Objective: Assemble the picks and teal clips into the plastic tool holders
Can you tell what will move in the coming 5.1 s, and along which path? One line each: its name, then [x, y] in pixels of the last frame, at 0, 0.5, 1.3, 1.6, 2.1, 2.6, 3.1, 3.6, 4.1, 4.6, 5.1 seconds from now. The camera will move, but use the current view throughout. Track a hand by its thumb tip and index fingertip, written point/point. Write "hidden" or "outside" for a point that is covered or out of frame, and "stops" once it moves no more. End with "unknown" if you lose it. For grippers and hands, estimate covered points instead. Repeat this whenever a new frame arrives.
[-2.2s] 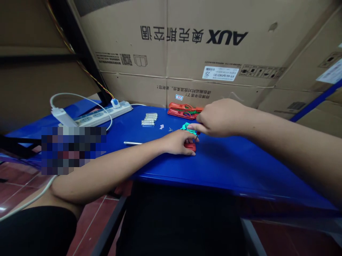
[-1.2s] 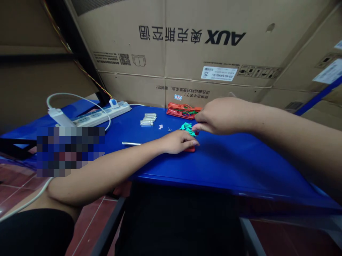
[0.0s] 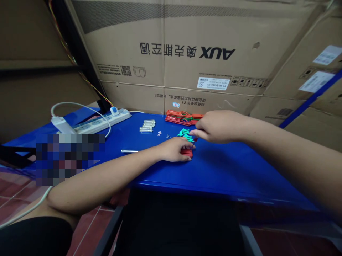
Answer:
assembled red long-neck lighter: [185, 151] [169, 151] [184, 128] [206, 115] [257, 139] [294, 157] [309, 165] stops
small clear-handled screwdriver: [194, 139] [215, 136] stops
red plastic handle half-shell: hidden hidden hidden hidden hidden hidden [183, 115] [184, 117] [196, 158] [187, 155] [195, 155]
metal tube with teal collar and wires: hidden hidden hidden hidden hidden hidden hidden [240, 130] [237, 120] [225, 145] [218, 152]
left hand: [191, 161]/[195, 150] [158, 160]/[161, 149] [184, 155]/[183, 149] [195, 174]/[184, 169] [187, 106]/[177, 113] [167, 119]/[166, 121] [170, 119]/[170, 120] [173, 117]/[172, 119] [180, 155]/[180, 156] [186, 152]/[187, 149] [191, 167]/[190, 165]
right hand: [193, 131]/[207, 136] [222, 139]/[226, 141] [188, 136]/[186, 135] [208, 121]/[202, 127] unknown

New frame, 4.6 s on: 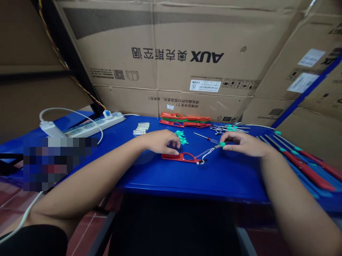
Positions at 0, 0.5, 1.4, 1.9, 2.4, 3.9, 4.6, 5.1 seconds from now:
red plastic handle half-shell: [180, 157] [187, 157] [186, 159] [179, 158] [180, 161] [175, 163] stops
metal tube with teal collar and wires: [217, 146] [210, 153] [189, 162] [185, 165] stops
left hand: [178, 155]/[180, 152] [183, 169]/[182, 168] [179, 159]/[178, 160] [172, 159]/[173, 160] [175, 164]/[173, 163] [172, 168]/[180, 161] [172, 166]/[181, 161] [178, 161]/[181, 160]
right hand: [223, 148]/[222, 144] [216, 154]/[215, 149] [187, 164]/[182, 162] [185, 163]/[180, 161] [184, 165]/[177, 163] [184, 162]/[177, 162] [184, 162]/[179, 163] [185, 162]/[176, 166]

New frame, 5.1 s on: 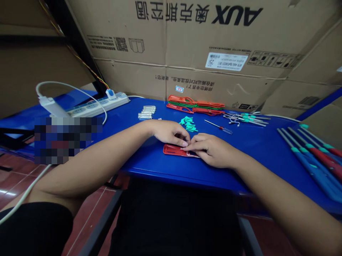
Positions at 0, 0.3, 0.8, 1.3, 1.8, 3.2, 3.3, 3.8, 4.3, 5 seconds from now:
red plastic handle half-shell: [182, 151] [187, 153] [187, 153] [187, 153] [190, 154] [204, 158] [204, 158] [195, 153] [191, 153] [184, 153]
metal tube with teal collar and wires: [193, 155] [213, 158] [210, 157] [209, 158] [214, 155] [211, 159] [211, 159] [212, 158] [211, 158] [217, 157]
left hand: [186, 148]/[189, 148] [186, 150]/[190, 147] [186, 150]/[194, 151] [185, 149]/[193, 157] [194, 155]/[196, 157] [201, 158]/[205, 159] [201, 157]/[204, 159] [190, 157]/[190, 158] [199, 177]/[198, 175] [186, 133]/[186, 130]
right hand: [194, 150]/[183, 154] [206, 151]/[200, 148] [201, 159]/[197, 158] [208, 161]/[203, 162] [215, 158]/[206, 155] [213, 159]/[205, 157] [213, 159]/[205, 157] [213, 159]/[204, 155] [212, 159]/[203, 157] [197, 132]/[194, 130]

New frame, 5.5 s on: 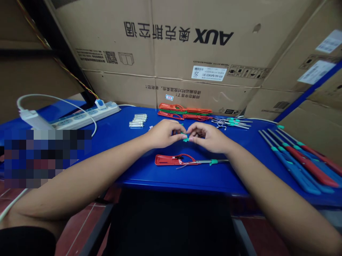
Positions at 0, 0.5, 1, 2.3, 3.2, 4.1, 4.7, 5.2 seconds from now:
teal plastic trigger clip: [186, 139] [187, 133] [185, 133] [186, 130] [185, 160] [186, 159] [183, 161] [183, 160]
left hand: [186, 137]/[185, 136] [190, 126]/[180, 137] [192, 138]/[184, 143] [188, 136]/[185, 130] [176, 168]/[176, 158] [179, 159]/[175, 157] stops
right hand: [189, 139]/[188, 134] [188, 136]/[184, 133] [188, 134]/[186, 133] [188, 139]/[183, 136] [193, 164]/[191, 166] [193, 162]/[191, 164] [188, 164]/[186, 167] [189, 161]/[192, 167]

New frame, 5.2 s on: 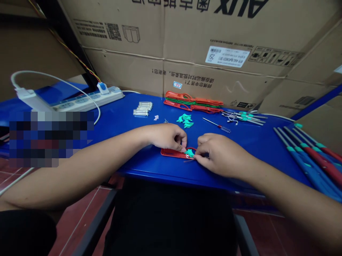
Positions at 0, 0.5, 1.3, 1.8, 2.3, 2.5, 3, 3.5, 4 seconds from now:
left hand: [185, 152]/[183, 151] [185, 153]/[183, 151] [180, 160]/[186, 151] [179, 162]/[187, 151] [179, 162]/[192, 152] [179, 163]/[191, 152] [182, 163]/[189, 152] [181, 161]/[191, 147] [183, 161]/[192, 157]
right hand: [196, 155]/[199, 161] [198, 157]/[201, 162] [188, 155]/[196, 162] [196, 158]/[193, 162] [200, 164]/[199, 165] [199, 164]/[200, 168] [196, 161]/[193, 164] [202, 148]/[197, 151] [200, 168]/[192, 163]

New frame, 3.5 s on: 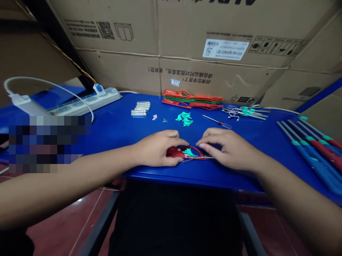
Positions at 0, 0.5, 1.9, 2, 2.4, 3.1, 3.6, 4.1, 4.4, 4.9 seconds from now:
red plastic handle half-shell: [181, 153] [184, 154] [180, 153] [180, 153] [181, 150] [193, 150] [194, 150] [199, 149] [196, 147] [180, 146]
metal tube with teal collar and wires: [208, 157] hidden hidden hidden [218, 155] [218, 155] [219, 157] [234, 155] [227, 153] [212, 150]
teal plastic trigger clip: [189, 152] [190, 154] [186, 152] [185, 152] [189, 150] [192, 151] [193, 152] [190, 150] [189, 148] [186, 145]
left hand: [181, 162]/[191, 146] [183, 161]/[192, 156] [183, 162]/[191, 151] [183, 162]/[191, 152] [184, 158]/[191, 145] [185, 168]/[179, 158] [186, 162]/[182, 161] [192, 174]/[187, 169] [192, 167]/[188, 162] [171, 111]/[168, 111]
right hand: [202, 147]/[197, 150] [200, 167]/[193, 163] [192, 157]/[194, 158] [191, 156]/[193, 157] [193, 140]/[199, 143] [205, 148]/[207, 146] [209, 157]/[208, 156] [212, 154]/[208, 154] [209, 151]/[203, 150] [202, 132]/[199, 135]

